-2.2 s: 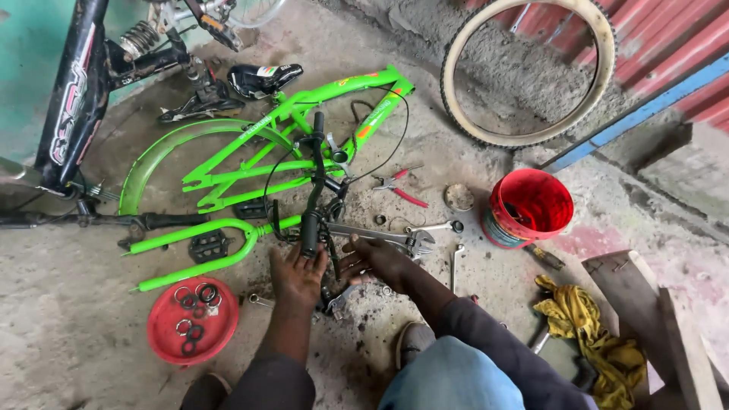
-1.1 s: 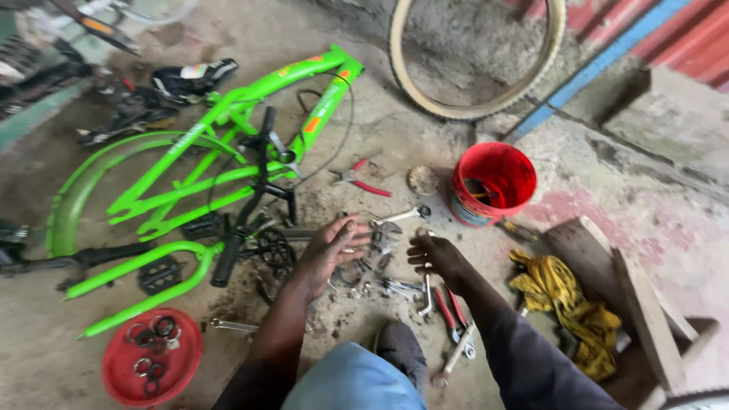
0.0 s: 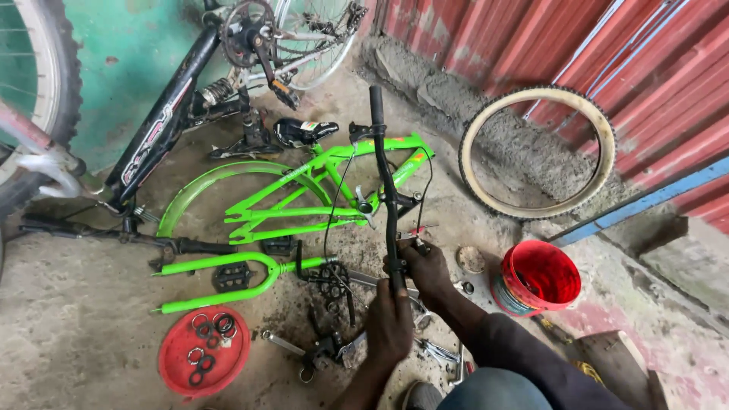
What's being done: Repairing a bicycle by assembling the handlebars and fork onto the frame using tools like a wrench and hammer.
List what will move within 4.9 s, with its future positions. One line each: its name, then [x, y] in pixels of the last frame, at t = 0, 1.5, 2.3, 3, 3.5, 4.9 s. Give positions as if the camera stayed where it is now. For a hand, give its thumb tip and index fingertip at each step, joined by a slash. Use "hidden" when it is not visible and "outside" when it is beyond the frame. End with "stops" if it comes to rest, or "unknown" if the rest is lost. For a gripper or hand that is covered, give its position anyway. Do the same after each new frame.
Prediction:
black handlebar: [390, 194] [387, 275] [393, 280] [393, 277] [388, 270] [376, 269]
metal-handled hammer: [558, 388] [558, 388] [558, 388] [558, 388] [558, 388] [510, 347]
silver folding hex key set: [439, 353] [440, 345] [481, 332] [483, 336] [470, 340] [440, 308]
black brake lever with cable: [412, 245] [416, 299] [435, 303] [436, 300] [445, 302] [421, 293]
left hand: [395, 286]/[397, 288] [407, 257]/[404, 255] [416, 261]/[414, 260] [414, 259]/[414, 261] [404, 246]/[406, 257] [390, 251]/[393, 258]
right hand: [404, 244]/[396, 248] [455, 353]/[453, 342] [488, 339]/[474, 336] [502, 341]/[474, 336] [480, 341]/[465, 346] [511, 366]/[511, 373]

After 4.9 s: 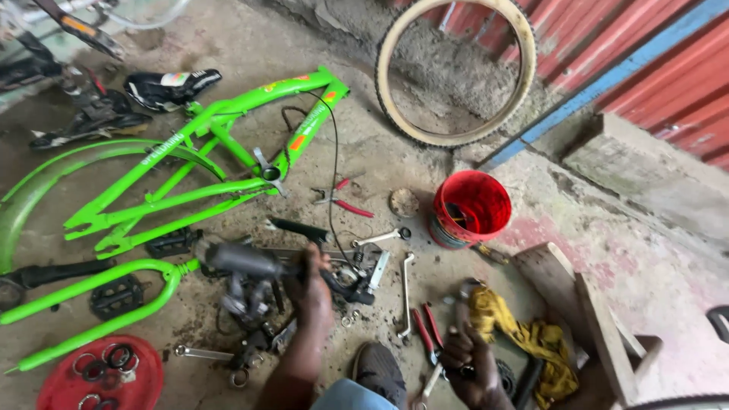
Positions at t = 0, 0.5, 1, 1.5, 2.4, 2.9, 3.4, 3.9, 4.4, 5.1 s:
black handlebar: [302, 270] [163, 224] [173, 234] [190, 242] [201, 245] [186, 245] [197, 244] [214, 236] [236, 228] [218, 243]
metal-handled hammer: [461, 325] [353, 284] outside [200, 376] [273, 397] [290, 362] [310, 323] [258, 334] [292, 311] [382, 327]
black brake lever with cable: [359, 285] [240, 266] [250, 288] [246, 290] [269, 292] [278, 281] [302, 265] [274, 284] [279, 283] [287, 281]
left hand: [310, 250]/[318, 256] [167, 187]/[194, 220] [171, 210]/[204, 230] [197, 209]/[226, 238] [213, 223]/[212, 223] [194, 227]/[207, 234] [222, 229]/[222, 232] [220, 223]/[230, 228] [238, 226]/[243, 231] [220, 225]/[235, 235]
right hand: [466, 330]/[467, 339] [403, 292]/[387, 297] [296, 262]/[287, 263] [278, 331]/[281, 355] [285, 380]/[291, 370] unknown

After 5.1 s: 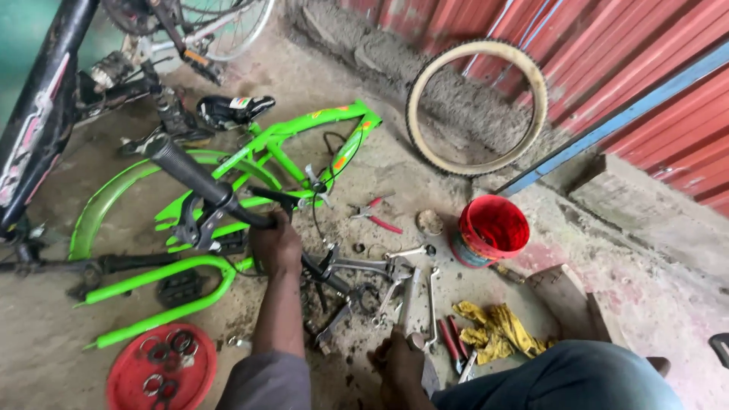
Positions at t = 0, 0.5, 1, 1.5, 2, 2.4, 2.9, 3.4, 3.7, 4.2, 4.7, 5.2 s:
black handlebar: [271, 224] [267, 227] [265, 221] [266, 220] [267, 224] [256, 221] [270, 210] [276, 211] [274, 206] [274, 197] [272, 200] [279, 176]
metal-handled hammer: [410, 305] [372, 284] [330, 295] [355, 276] [374, 290] [374, 329] [383, 314] stops
black brake lever with cable: [327, 262] [322, 266] [309, 266] [319, 264] [309, 270] [328, 267] [326, 268] [326, 281] [330, 273] [333, 252] [316, 242] [320, 229]
left hand: [274, 209]/[285, 219] [271, 211]/[283, 224] [272, 206]/[280, 210] [272, 209]/[277, 216] [273, 209]/[277, 215] [261, 206]/[266, 210] [278, 199]/[280, 199] [288, 198]/[285, 195] [278, 190]/[282, 183] [271, 185]/[270, 165] [273, 188]/[279, 183] [289, 174]/[290, 178]
right hand: [400, 328]/[391, 334] [367, 330]/[368, 321] [346, 343]/[346, 323] [362, 344]/[360, 320] [363, 330]/[374, 320] [361, 350]/[364, 346] [330, 304]/[340, 309] [318, 317]/[327, 330] [366, 264]/[313, 295] [345, 239]/[332, 263] [327, 218]/[314, 260] [331, 209]/[323, 236]

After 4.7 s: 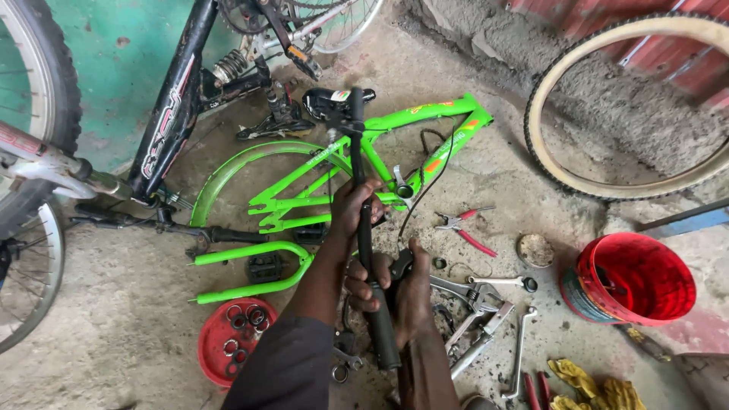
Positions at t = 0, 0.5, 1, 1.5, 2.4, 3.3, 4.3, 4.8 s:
black handlebar: [364, 207] [375, 183] [366, 192] [347, 194] [366, 184] [370, 191] [371, 189] [376, 195]
black brake lever with cable: [400, 265] [407, 250] [401, 253] [374, 248] [389, 241] [389, 252] [387, 246] [391, 258]
left hand: [369, 191]/[376, 187] [387, 180]/[388, 183] [379, 170]/[372, 178] [351, 184]/[342, 189] [373, 170]/[370, 174] [380, 173]/[373, 179] [383, 181]/[374, 188] [397, 183]/[378, 189]
right hand: [417, 240]/[394, 286] [423, 229]/[409, 259] [414, 238]/[396, 267] [345, 235]/[352, 263] [394, 249]/[375, 239] [412, 243]/[385, 242] [405, 256]/[375, 243] [420, 228]/[383, 239]

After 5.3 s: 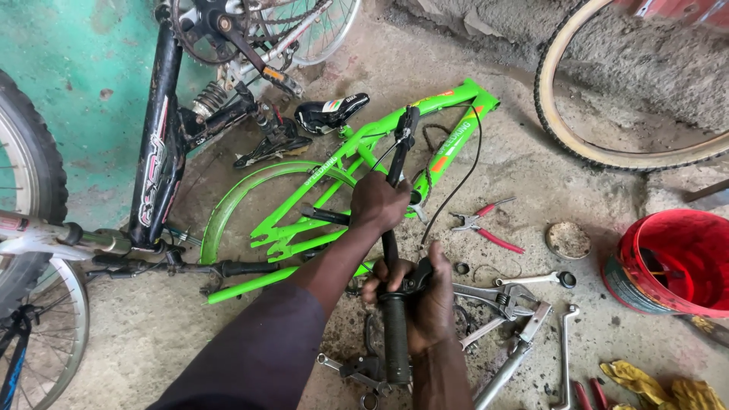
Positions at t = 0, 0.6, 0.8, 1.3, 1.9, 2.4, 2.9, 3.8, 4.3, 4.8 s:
black handlebar: [388, 207] [367, 214] [360, 218] [358, 213] [363, 212] [445, 206] [438, 222] [377, 225] [372, 208] [351, 212]
black brake lever with cable: [416, 277] [402, 282] [389, 267] [388, 262] [399, 269] [464, 270] [473, 298] [396, 291] [383, 269] [379, 282]
left hand: [402, 182]/[392, 198] [375, 186]/[376, 189] [367, 188]/[367, 192] [361, 182]/[363, 184] [372, 184]/[374, 191] [388, 196]/[372, 167] [402, 239]/[400, 278] [384, 192]/[383, 208] [379, 169]/[372, 181] [355, 169]/[357, 181]
right hand: [442, 244]/[394, 288] [411, 257]/[400, 298] [365, 262]/[376, 297] [363, 263]/[371, 292] [384, 269]/[391, 299] [444, 272]/[442, 295] [475, 296]/[471, 321] [371, 295]/[371, 326] [398, 261]/[378, 294] [389, 275]/[387, 302]

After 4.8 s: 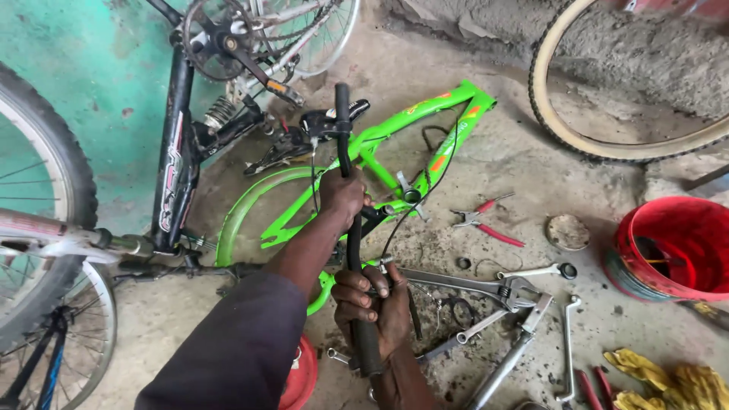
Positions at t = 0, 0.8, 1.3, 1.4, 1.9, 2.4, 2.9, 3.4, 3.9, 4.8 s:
black handlebar: [354, 211] [363, 206] [364, 216] [369, 222] [381, 201] [356, 217] [348, 211] [353, 211] [356, 207] [370, 220]
black brake lever with cable: [382, 276] [386, 283] [388, 297] [395, 306] [399, 286] [382, 285] [382, 284] [387, 295] [415, 300] [524, 298]
left hand: [357, 170]/[360, 182] [364, 175]/[363, 180] [366, 181]/[369, 187] [376, 183]/[380, 193] [377, 174]/[390, 165] [363, 173]/[363, 173] [355, 161]/[359, 175] [359, 164]/[361, 177] [341, 163]/[345, 173] [378, 182]/[387, 187]
right hand: [391, 269]/[390, 294] [396, 261]/[377, 302] [410, 284]/[389, 313] [426, 291]/[393, 313] [415, 273]/[401, 302] [389, 259]/[375, 302] [396, 276]/[393, 302] [390, 276]/[380, 312] [418, 291]/[412, 343] [508, 300]/[489, 302]

